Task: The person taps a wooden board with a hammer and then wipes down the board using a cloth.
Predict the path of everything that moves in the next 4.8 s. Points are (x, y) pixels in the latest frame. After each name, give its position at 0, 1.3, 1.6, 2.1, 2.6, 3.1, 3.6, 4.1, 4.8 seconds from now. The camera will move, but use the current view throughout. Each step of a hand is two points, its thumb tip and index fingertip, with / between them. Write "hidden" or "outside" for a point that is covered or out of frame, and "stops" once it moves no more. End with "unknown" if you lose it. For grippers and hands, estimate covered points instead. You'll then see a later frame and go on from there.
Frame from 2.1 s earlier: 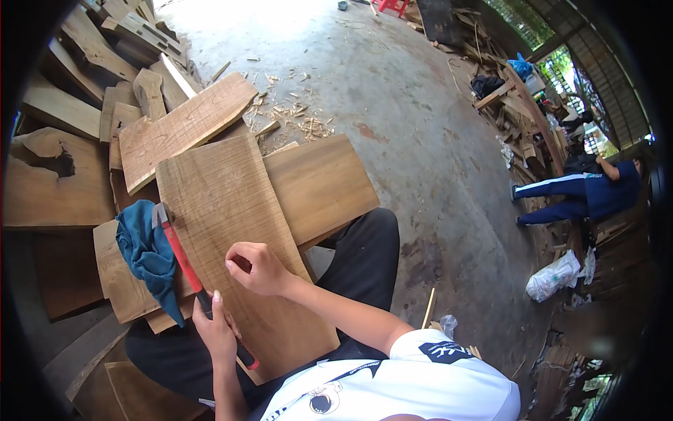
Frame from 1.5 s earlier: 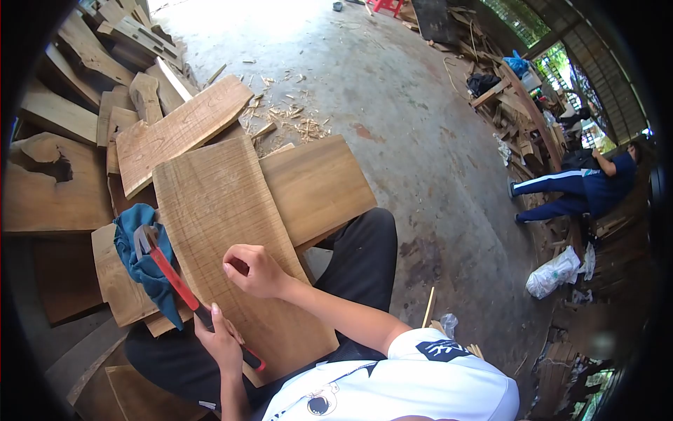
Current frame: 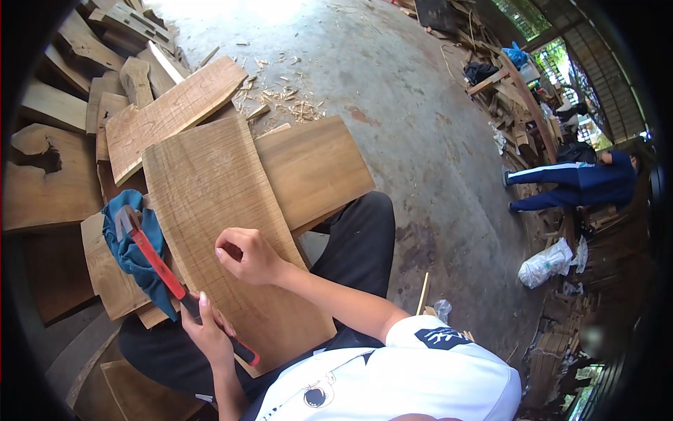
red and black claw hammer: (175, 287) (187, 273) (194, 275) (203, 285) (200, 287) (198, 287) (201, 302) (227, 303) (228, 298)
left hand: (200, 294)/(203, 296) (208, 284)/(210, 288) (216, 290)/(219, 293) (226, 297)/(226, 302) (225, 300)/(226, 304) (223, 299)/(221, 298) (227, 312)/(230, 318) (251, 314)/(251, 322) (253, 315)/(252, 321)
right hand: (219, 249)/(223, 248) (220, 247)/(223, 247) (229, 235)/(233, 240) stops

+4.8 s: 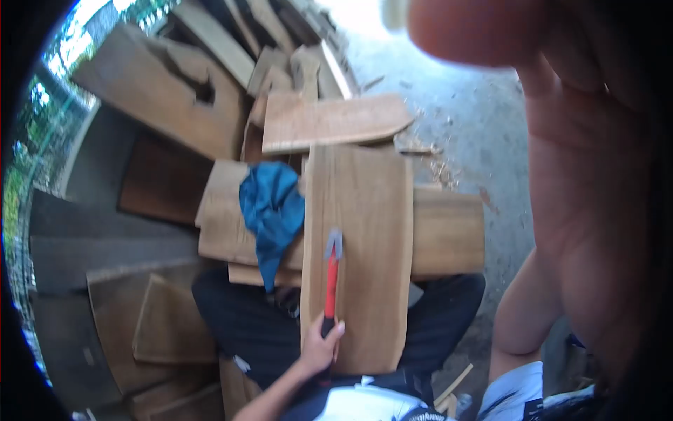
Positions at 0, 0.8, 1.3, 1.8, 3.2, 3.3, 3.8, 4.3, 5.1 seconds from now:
red and black claw hammer: (330, 300) (352, 267) (411, 250) (417, 236) (400, 277) (402, 279) (422, 273) (428, 254) (431, 232)
left hand: (343, 324)/(338, 328) (364, 297)/(357, 295) (352, 217)/(343, 197) (347, 209)/(335, 181) (328, 203)/(327, 179) (324, 206)/(328, 179) (317, 211)/(324, 181) (319, 210)/(325, 181) (329, 202)/(330, 181)
right hand: (586, 217)/(591, 76) (358, 260)/(380, 263) (407, 252)/(407, 251) (414, 238)/(419, 232) (400, 281)/(408, 286) (403, 284)/(411, 289) (415, 279)/(421, 283) (422, 255)/(429, 261) (427, 229)/(433, 230)

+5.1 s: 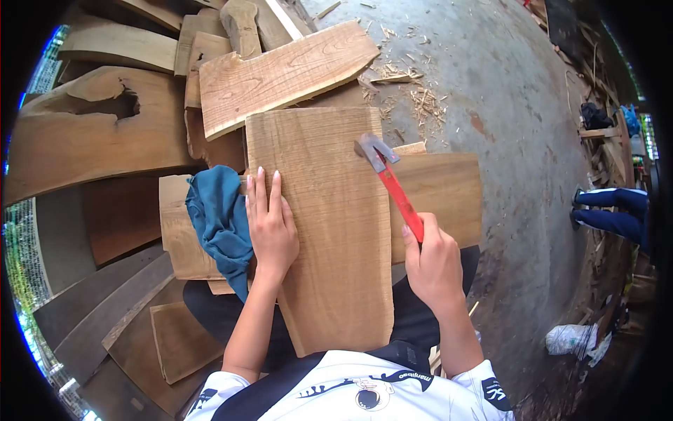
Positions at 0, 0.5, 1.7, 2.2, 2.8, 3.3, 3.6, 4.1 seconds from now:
red and black claw hammer: (412, 221) (434, 218) (427, 247) stops
teal cloth: (220, 219) (220, 219) (225, 226) (369, 227) (324, 148) (316, 123) (302, 171) (316, 107)
left hand: (281, 201)/(275, 175) (283, 202)/(276, 176) (231, 268)/(212, 254) (274, 272)/(262, 245) (237, 122)/(240, 124) stops
right hand: (404, 228)/(413, 224) (428, 222)/(431, 218) (385, 252)/(393, 235) (341, 253)/(350, 235) (330, 175)/(317, 137) (320, 145)/(306, 108) (307, 204)/(283, 170) (331, 138)/(307, 107)

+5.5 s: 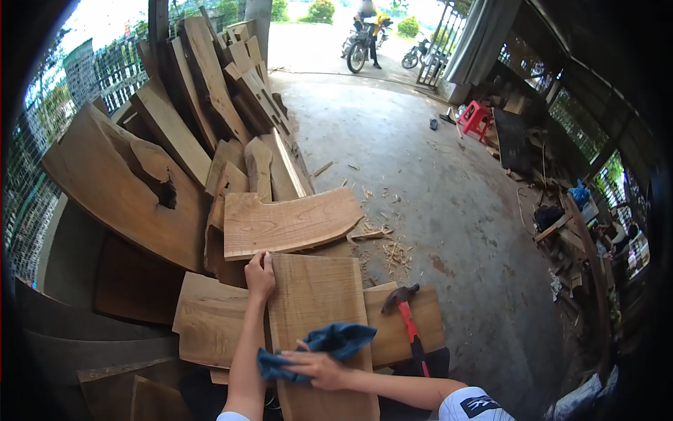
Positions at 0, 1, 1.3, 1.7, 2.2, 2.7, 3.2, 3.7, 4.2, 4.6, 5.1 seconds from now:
teal cloth: (321, 345) (334, 267) (331, 350) (321, 321) (314, 312) (304, 274) (299, 326) (297, 289) (302, 262) (305, 356) (303, 302)
left hand: (267, 253)/(269, 253) (267, 252)/(269, 253) (268, 255)/(264, 249) (268, 328)/(299, 312) (323, 333)/(328, 314) (304, 280)/(315, 262) (303, 341)/(312, 326) (300, 301)/(305, 288) (300, 267)/(303, 256) (310, 358)/(309, 349) (305, 311)/(304, 299)
right hand: (311, 368)/(283, 360) (312, 279)/(300, 258) (313, 369)/(294, 352) (316, 336)/(319, 317) (323, 345)/(335, 318) (315, 339)/(334, 308) (320, 341)/(336, 307) (319, 341)/(331, 310) (317, 343)/(333, 310) (320, 341)/(333, 309) (321, 337)/(333, 310)

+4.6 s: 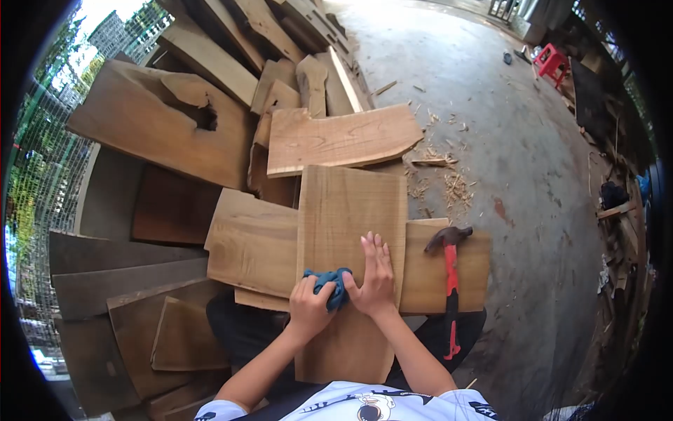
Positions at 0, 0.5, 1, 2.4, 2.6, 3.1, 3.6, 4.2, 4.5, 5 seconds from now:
teal cloth: (328, 286) (336, 224) (352, 174) (368, 269) (355, 262) (342, 242) (350, 200) (360, 233) (360, 287) (370, 256)
left hand: (333, 290)/(333, 279) (338, 235)/(337, 221) (347, 180)/(347, 168) (369, 290)/(363, 243) (343, 250)/(358, 236) (333, 235)/(319, 209) (353, 256)/(317, 211) (357, 286)/(328, 247) (356, 300)/(326, 259) (357, 312)/(323, 266)
right hand: (345, 272)/(367, 237) (347, 268)/(367, 238) (344, 269)/(367, 238) (365, 286)/(382, 252) (349, 272)/(375, 236) (334, 253)/(344, 228) (330, 215)/(343, 202) (340, 247)/(354, 235) (344, 294)/(358, 284) (357, 259)/(378, 243)

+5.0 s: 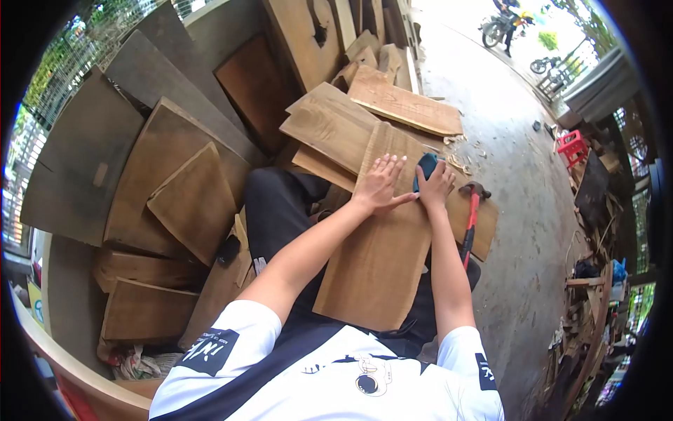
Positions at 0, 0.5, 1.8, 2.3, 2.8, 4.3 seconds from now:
teal cloth: (426, 172) (421, 152) (425, 150) (398, 189) (400, 183) (386, 225)
left hand: (416, 198)/(401, 155) (416, 195)/(400, 150) (414, 184)/(400, 145) (397, 125)/(388, 114) (391, 127)/(388, 117) (481, 177)/(530, 88)
right hand: (416, 171)/(436, 163) (412, 153)/(428, 146) (412, 154)/(424, 143) (394, 194)/(402, 177) (389, 193)/(397, 179) (369, 243)/(378, 222)

